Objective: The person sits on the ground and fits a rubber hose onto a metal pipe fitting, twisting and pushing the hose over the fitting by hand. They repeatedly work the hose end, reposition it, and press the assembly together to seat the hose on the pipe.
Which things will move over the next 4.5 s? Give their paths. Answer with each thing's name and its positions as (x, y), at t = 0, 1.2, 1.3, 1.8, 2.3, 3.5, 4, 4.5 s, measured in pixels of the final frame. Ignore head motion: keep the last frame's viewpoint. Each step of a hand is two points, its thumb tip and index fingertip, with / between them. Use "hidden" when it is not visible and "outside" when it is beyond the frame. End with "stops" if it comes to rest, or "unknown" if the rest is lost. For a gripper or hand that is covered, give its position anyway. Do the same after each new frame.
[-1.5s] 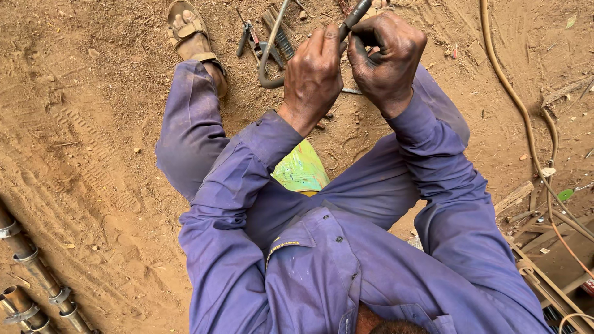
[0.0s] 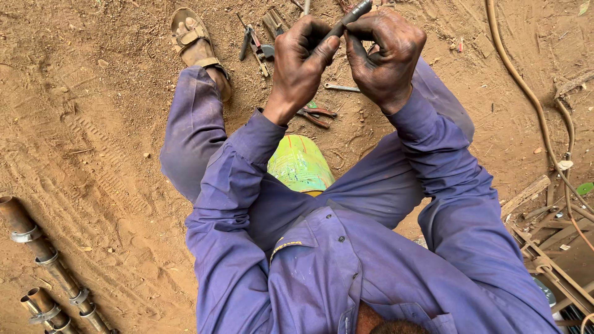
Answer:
dark grey rubber hose: (342, 26) (345, 25) (345, 26) (349, 28) (335, 13) (358, 33) stops
left hand: (336, 37)/(331, 40) (330, 34)/(332, 33) (331, 35)/(333, 38) (329, 35)/(339, 51) (327, 28)/(329, 25) (352, 42)/(347, 42) (350, 41)/(349, 50) (351, 40)/(346, 56)
right hand: (348, 30)/(352, 28) (343, 38)/(349, 34) (344, 40)/(351, 36) (346, 43)/(354, 41) (373, 26)/(380, 26) (392, 21)/(391, 21) (367, 37)/(372, 32) (366, 35)/(372, 31)

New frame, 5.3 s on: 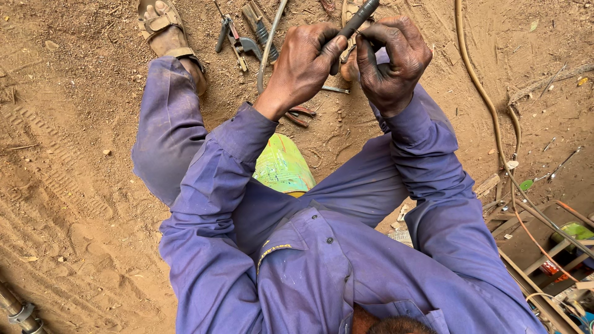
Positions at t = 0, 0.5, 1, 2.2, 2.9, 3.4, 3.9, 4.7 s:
left hand: (342, 38)/(338, 52) (344, 38)/(338, 56) (345, 39)/(341, 56) (347, 41)/(344, 55) (348, 40)/(346, 53) (347, 40)/(347, 52) (348, 40)/(343, 46) (349, 40)/(352, 46)

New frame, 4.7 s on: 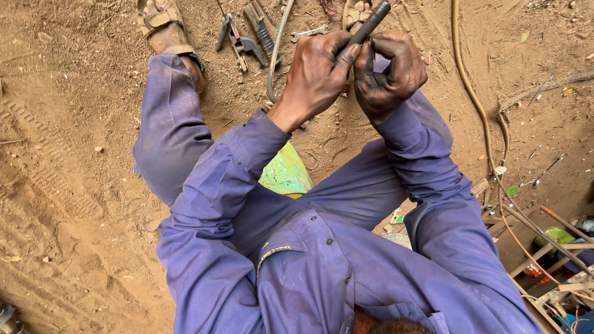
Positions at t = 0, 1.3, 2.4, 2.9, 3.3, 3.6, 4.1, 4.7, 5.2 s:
dark grey rubber hose: (363, 32) (353, 30) (271, 70) (266, 71) (259, 72) (235, 61) (340, 53) (351, 72) (351, 89)
left hand: (356, 45)/(358, 50) (352, 38)/(343, 44) (337, 60)/(334, 39) (325, 68)/(326, 55) (325, 52)/(321, 53) (306, 13)/(303, 22) (336, 51)/(326, 51) (352, 71)/(346, 71) (352, 88)/(348, 86)
right hand: (360, 43)/(373, 43) (361, 35)/(368, 33) (353, 48)/(364, 38) (343, 68)/(335, 63) unknown

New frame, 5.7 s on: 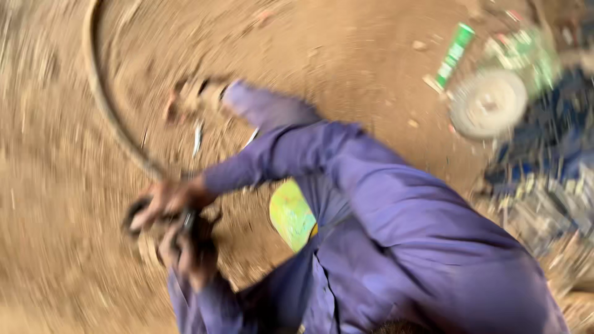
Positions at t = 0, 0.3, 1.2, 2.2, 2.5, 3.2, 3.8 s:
dark grey rubber hose: (153, 171) (136, 143) (168, 172) (157, 180) (156, 181) (160, 175) (158, 177)
left hand: (194, 232)/(191, 225) (179, 207)/(177, 198) (176, 184)/(178, 189) (174, 182)/(177, 189) (175, 186)/(174, 192) (176, 183)/(169, 184) (171, 180)/(159, 185)
right hand: (129, 226)/(124, 232) (107, 190)/(115, 187) (166, 175)/(159, 176) (158, 180)/(152, 182) (158, 179)/(152, 183) (163, 180)/(157, 182) (166, 179)/(160, 182)

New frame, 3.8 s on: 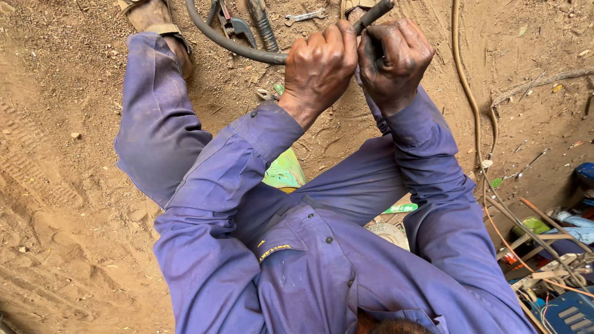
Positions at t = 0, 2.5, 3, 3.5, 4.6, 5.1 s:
dark grey rubber hose: (363, 22) hidden outside (338, 19) (364, 79) (350, 53)
left hand: (352, 36)/(336, 20) (272, 28)/(269, 34) outside (311, 27)/(314, 17) (367, 85)/(366, 64) (341, 59)/(338, 49)

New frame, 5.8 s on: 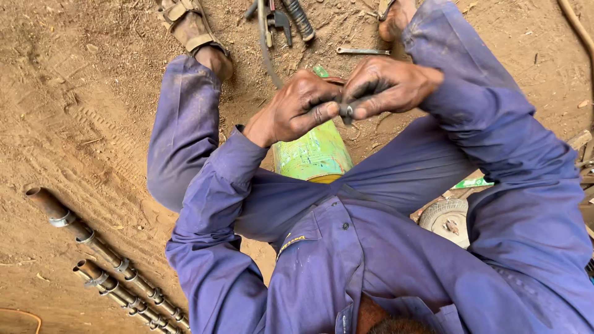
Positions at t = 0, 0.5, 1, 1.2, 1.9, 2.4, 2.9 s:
dark grey rubber hose: (344, 109) (340, 185) (343, 191) (343, 190) (327, 147) (323, 132) (322, 133)
left hand: (341, 109)/(337, 106) (332, 189)/(321, 184) (335, 203)/(323, 194) (329, 197)/(321, 186) (315, 154)/(312, 138) (323, 138)/(316, 140) (312, 134)/(314, 116)
right hand: (354, 119)/(347, 113) (350, 193)/(358, 176) (357, 199)/(366, 193) (356, 196)/(368, 192) (339, 157)/(335, 147) (342, 133)/(336, 118) (332, 132)/(346, 142)

